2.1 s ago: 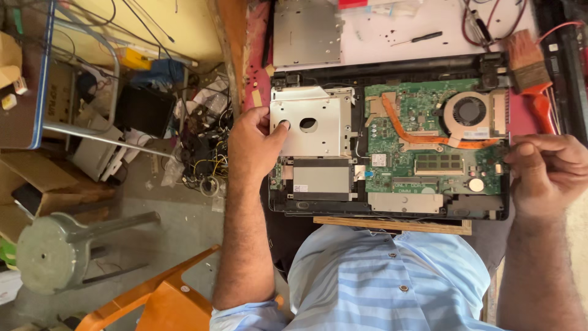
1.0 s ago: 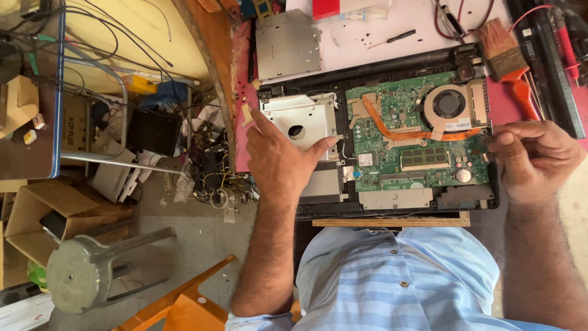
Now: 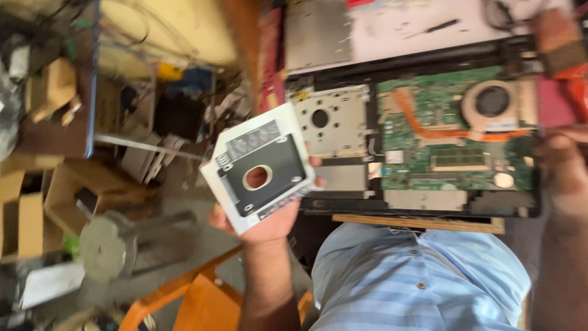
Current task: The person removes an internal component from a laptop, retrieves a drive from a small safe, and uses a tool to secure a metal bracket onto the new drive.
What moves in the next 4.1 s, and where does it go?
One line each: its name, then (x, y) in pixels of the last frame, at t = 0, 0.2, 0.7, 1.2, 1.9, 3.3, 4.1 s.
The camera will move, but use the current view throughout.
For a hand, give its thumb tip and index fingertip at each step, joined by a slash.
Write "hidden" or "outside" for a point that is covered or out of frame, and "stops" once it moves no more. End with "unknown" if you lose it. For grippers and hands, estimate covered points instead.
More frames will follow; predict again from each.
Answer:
silver and black drive caddy: (258, 169) (258, 172) (261, 172) (276, 167) (298, 187) (304, 192) (308, 162)
left hand: (215, 210)/(268, 133) (212, 209)/(272, 135) (215, 207)/(271, 130) (213, 197)/(271, 135) (244, 230)/(303, 162) (268, 225)/(307, 179) (279, 192)/(283, 164)
right hand: (550, 145)/(542, 148) (554, 144)/(541, 146) (554, 143)/(542, 145) (540, 137)/(539, 144) (553, 142)/(550, 147) (568, 153)/(554, 156) (556, 137)/(555, 144)

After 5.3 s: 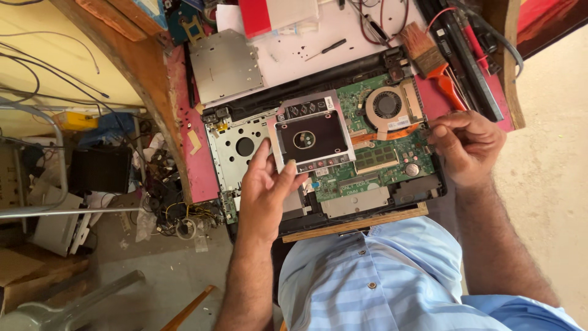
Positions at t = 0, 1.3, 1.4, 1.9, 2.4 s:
left hand: (291, 165)/(270, 137) (168, 136)/(135, 123) (167, 137)/(133, 125) (170, 143)/(146, 131) (172, 145)/(157, 138)
right hand: (441, 125)/(437, 127) (448, 121)/(448, 123) (449, 121)/(448, 124) (449, 124)/(447, 129) (471, 135)/(453, 133)

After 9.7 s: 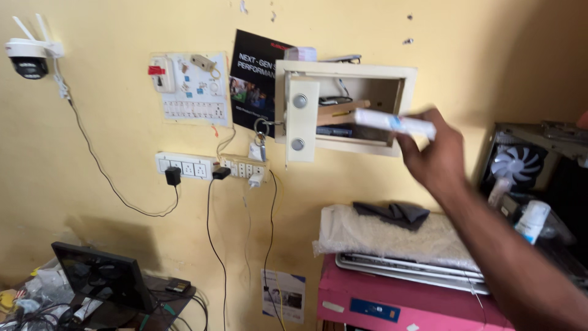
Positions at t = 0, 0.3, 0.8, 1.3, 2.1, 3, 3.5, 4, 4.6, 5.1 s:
blue and white SSD box: (393, 123) outside outside outside outside outside outside outside stops
right hand: (395, 138)/(405, 127) outside outside outside outside outside outside outside outside outside

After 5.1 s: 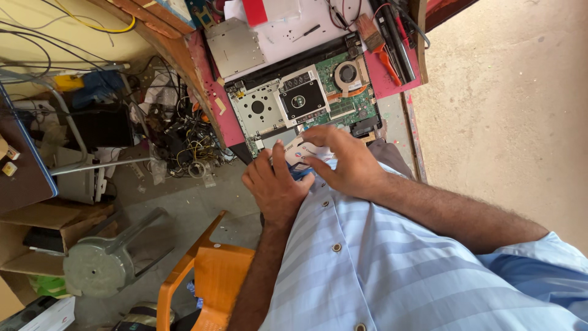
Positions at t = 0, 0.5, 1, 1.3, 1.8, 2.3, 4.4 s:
blue and white SSD box: (300, 156) (298, 161) (293, 164) (288, 164) (275, 159) (285, 169) outside
left hand: (305, 166)/(280, 143) (303, 170)/(277, 147) (307, 174)/(275, 148) (305, 177)/(261, 149) (298, 170)/(248, 146) (295, 181)/(271, 152) outside
right hand: (306, 164)/(304, 137) (303, 165)/(303, 141) (305, 171)/(295, 147) (329, 171)/(314, 149) (318, 160)/(312, 142) (311, 170)/(298, 159) (418, 124)/(421, 111)

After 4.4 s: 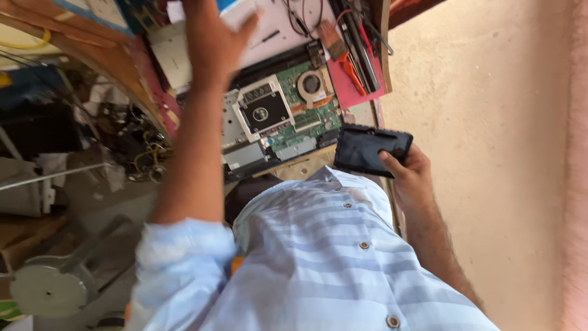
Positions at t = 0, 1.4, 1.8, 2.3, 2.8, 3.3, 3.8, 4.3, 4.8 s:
blue and white SSD box: (236, 11) (201, 42) (201, 42) (201, 42) (201, 42) (201, 42) (201, 42) (201, 42) hidden
black plastic packaging tray: (371, 151) (263, 186) (281, 173) (291, 176) (296, 175) (214, 111) (164, 38) (153, 37) hidden
black SSD drive: hidden hidden hidden hidden hidden (355, 142) (381, 157) (357, 152) (304, 156)
left hand: (260, 32)/outside (264, 184)/(265, 165) (286, 160)/(278, 179) (291, 154)/(282, 173) (292, 150)/(284, 169) (184, 117)/(199, 117) (157, 45)/(172, 35) (178, 73)/(181, 66) (271, 173)/(265, 151)
right hand: (381, 153)/(384, 139) (270, 204)/(262, 145) (294, 162)/(280, 142) (308, 150)/(276, 150) (306, 148)/(284, 153) (349, 143)/(334, 126) (369, 163)/(365, 148) (347, 160)/(341, 150) (299, 171)/(289, 158)

